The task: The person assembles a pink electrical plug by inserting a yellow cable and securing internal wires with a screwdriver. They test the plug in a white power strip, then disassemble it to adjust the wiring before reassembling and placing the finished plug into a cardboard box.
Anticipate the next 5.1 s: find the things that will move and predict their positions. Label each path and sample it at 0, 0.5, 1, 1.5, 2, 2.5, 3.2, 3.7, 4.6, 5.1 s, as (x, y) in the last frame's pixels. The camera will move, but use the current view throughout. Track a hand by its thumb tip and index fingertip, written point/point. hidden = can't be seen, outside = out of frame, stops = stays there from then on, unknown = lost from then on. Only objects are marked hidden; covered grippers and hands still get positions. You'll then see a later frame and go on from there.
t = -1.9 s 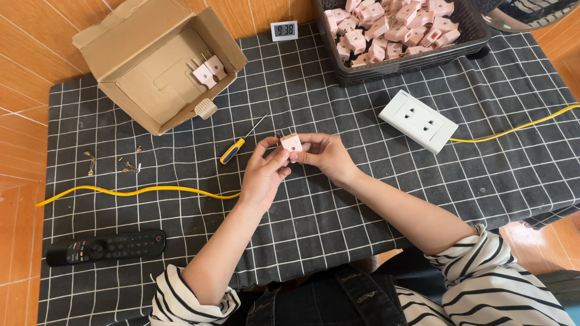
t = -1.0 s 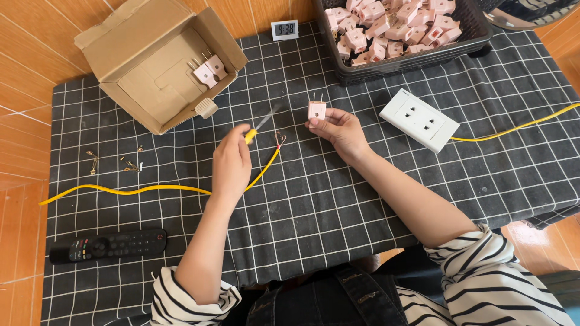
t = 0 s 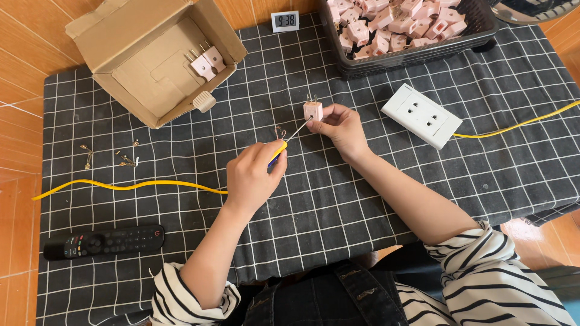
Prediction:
pink electrical plug: (313, 110) (312, 115) (310, 116) (310, 116) (309, 118) (308, 119) (308, 120) (308, 120) (307, 121) (312, 111)
left hand: (285, 150)/(281, 146) (280, 148)/(278, 142) (276, 149)/(268, 122) (279, 151)/(286, 129) (276, 148)/(269, 120) (278, 149)/(271, 122) (278, 150)/(284, 129) (281, 153)/(292, 136) (275, 148)/(264, 119) (273, 147)/(278, 127)

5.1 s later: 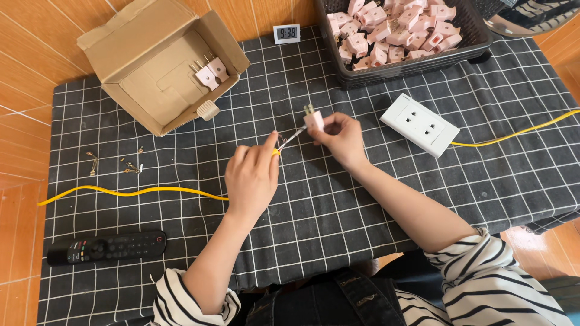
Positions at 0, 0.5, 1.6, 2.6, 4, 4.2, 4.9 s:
pink electrical plug: (314, 120) (313, 122) (201, 88) stops
yellow-handled screwdriver: (276, 151) (306, 175) (304, 181) (309, 177) (306, 181) (307, 182) (295, 155)
left hand: (275, 155)/(280, 135) (315, 180)/(310, 156) (197, 89)/(190, 85) (310, 185)/(308, 171) (308, 186)/(307, 174) (308, 187)/(307, 174) (298, 167)/(293, 150)
right hand: (309, 133)/(317, 127) (313, 133)/(318, 119) (299, 170)/(295, 162) (347, 121)/(342, 112) (340, 30)/(336, 20) (344, 26)/(343, 15) (355, 88)/(342, 94)

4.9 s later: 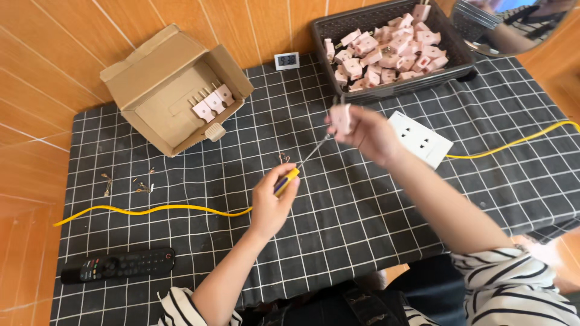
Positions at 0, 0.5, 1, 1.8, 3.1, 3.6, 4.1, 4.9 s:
pink electrical plug: (340, 119) (328, 144) (330, 145) (326, 150) (325, 147) stops
left hand: (299, 181)/(294, 165) (289, 180)/(292, 166) (289, 179)/(295, 169) (298, 187)/(301, 175) (287, 177)/(288, 175) (286, 180)/(287, 160) (278, 175)/(278, 162) (280, 172)/(284, 165)
right hand: (348, 107)/(337, 113) (338, 144)/(318, 137) (321, 156)/(322, 144) (317, 162)/(325, 153) (319, 159)/(329, 151) (318, 160)/(323, 149) stops

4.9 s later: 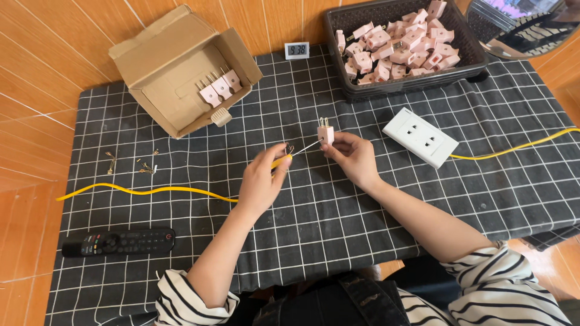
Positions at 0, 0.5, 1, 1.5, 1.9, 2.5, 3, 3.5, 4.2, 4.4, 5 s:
yellow-handled screwdriver: (288, 157) (274, 148) (278, 141) (267, 149) (267, 149) (266, 149) (275, 144) (288, 154) (288, 153) (287, 156) (287, 151)
pink electrical plug: (325, 135) (330, 132) (317, 146) (312, 159) (322, 146) (327, 145) (336, 152) stops
pink plug cover half: hidden hidden hidden (308, 161) (306, 159) (305, 172) stops
left hand: (283, 157)/(287, 151) (262, 144)/(267, 138) (285, 154)/(284, 143) (309, 172)/(310, 149) (310, 173)/(305, 150) (264, 159)/(264, 144) (263, 144)/(268, 135) (286, 157)/(289, 149) (280, 158)/(287, 149) (280, 158)/(287, 152) (280, 157)/(285, 145)
right hand: (322, 146)/(326, 136) (327, 143)/(330, 125) (323, 149)/(314, 139) (315, 156)/(304, 150) (327, 140)/(317, 137) (330, 135)/(325, 132) (332, 136)/(334, 131) (336, 130)/(331, 129) (333, 136)/(331, 133) stops

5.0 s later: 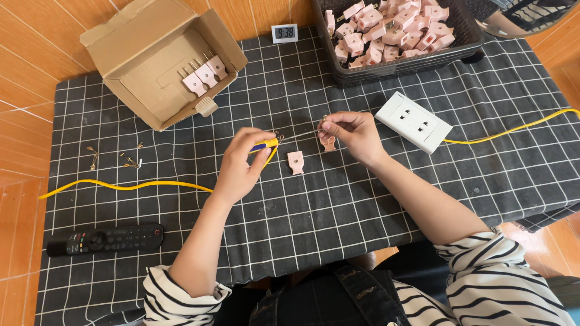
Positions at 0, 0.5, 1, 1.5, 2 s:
yellow-handled screwdriver: (275, 142) (274, 149) (279, 147) (283, 152) (253, 138)
left hand: (268, 148)/(273, 135) (263, 142)/(268, 143) (275, 152)/(274, 134) (272, 148)/(279, 142) (249, 139)/(250, 130)

